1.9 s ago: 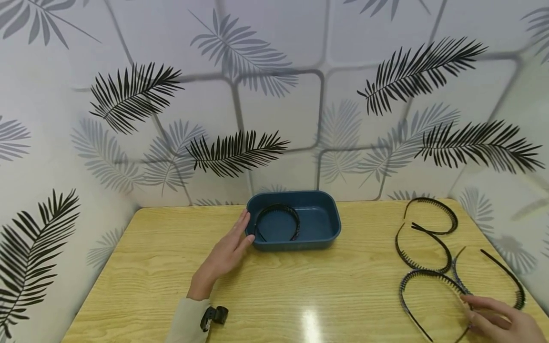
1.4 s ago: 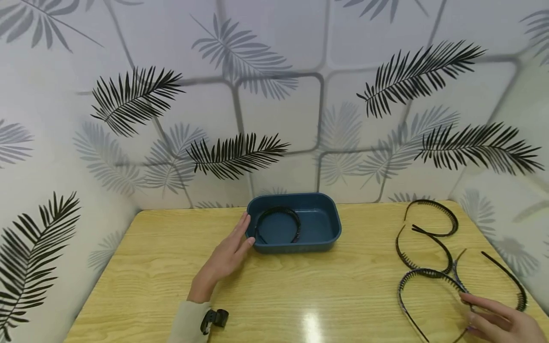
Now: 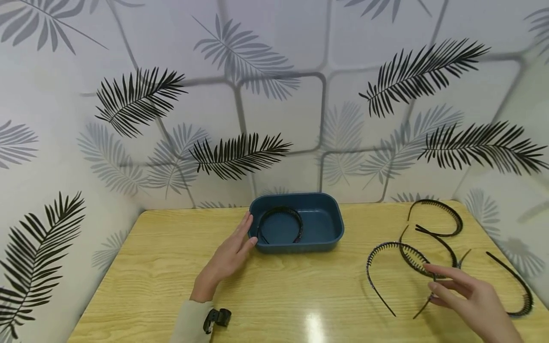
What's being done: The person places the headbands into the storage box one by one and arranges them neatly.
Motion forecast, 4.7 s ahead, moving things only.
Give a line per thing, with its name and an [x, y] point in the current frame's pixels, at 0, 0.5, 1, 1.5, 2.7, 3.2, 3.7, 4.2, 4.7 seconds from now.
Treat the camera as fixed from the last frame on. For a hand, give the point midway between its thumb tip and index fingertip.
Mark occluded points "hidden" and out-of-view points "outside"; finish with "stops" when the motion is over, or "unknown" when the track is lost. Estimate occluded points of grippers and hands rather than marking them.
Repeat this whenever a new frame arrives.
black toothed headband: [401, 271] [381, 261] [364, 247] [350, 234] [299, 206] [289, 208] [282, 213] [280, 217] [280, 218]
right hand: [415, 265] [396, 255] [380, 243] [367, 230] [319, 206] [308, 206] [300, 207] [296, 209] [297, 211]

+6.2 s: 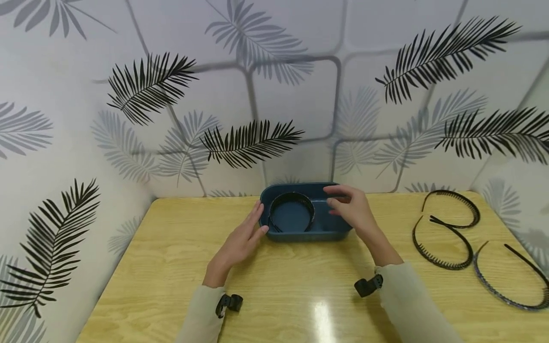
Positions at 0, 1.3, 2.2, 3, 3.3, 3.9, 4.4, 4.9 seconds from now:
right hand: [324, 193] [381, 199] [411, 198] [449, 195] [455, 198] [451, 208] [452, 210] unknown

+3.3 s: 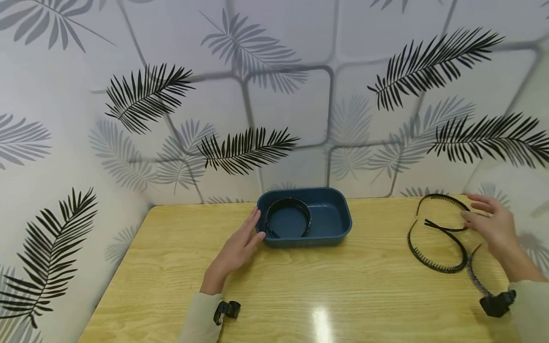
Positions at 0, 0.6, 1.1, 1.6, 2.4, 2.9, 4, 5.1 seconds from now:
black toothed headband: [446, 211] [446, 211] [444, 212] [442, 209] [438, 204] [431, 198] [409, 190] [372, 186]
right hand: [448, 201] [445, 211] [446, 213] unknown

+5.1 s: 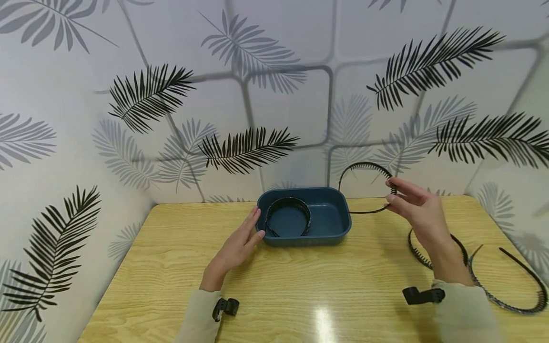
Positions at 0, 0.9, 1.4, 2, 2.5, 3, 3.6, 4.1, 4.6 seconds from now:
black toothed headband: [369, 186] [331, 187] [312, 193] [302, 201] [292, 206] [288, 209] stops
right hand: [382, 188] [349, 189] [331, 193] [319, 197] [311, 199] [306, 200] stops

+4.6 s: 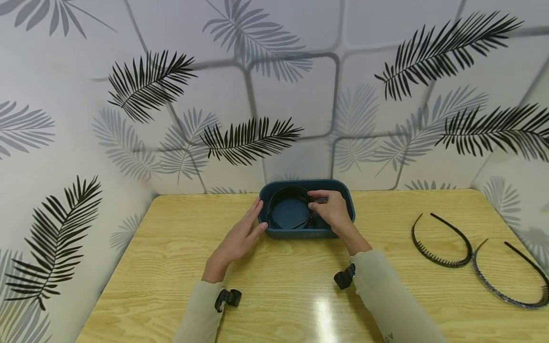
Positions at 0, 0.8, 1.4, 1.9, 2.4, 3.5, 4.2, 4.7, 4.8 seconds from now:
right hand: [307, 197] [308, 198] [314, 192] [327, 194] [340, 201] [379, 206] [412, 208] [434, 211] [436, 212]

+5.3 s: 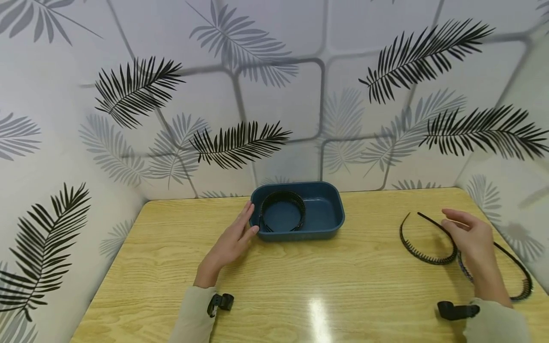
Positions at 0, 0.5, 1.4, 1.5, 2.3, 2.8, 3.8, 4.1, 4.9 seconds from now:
black toothed headband: [428, 241] [426, 241] [421, 242] [419, 241] [407, 233] [405, 231] [397, 218] [392, 217] [379, 215]
right hand: [428, 212] [425, 214] [423, 227] [422, 227] [415, 220] [414, 220] [408, 213] [404, 212] [392, 211]

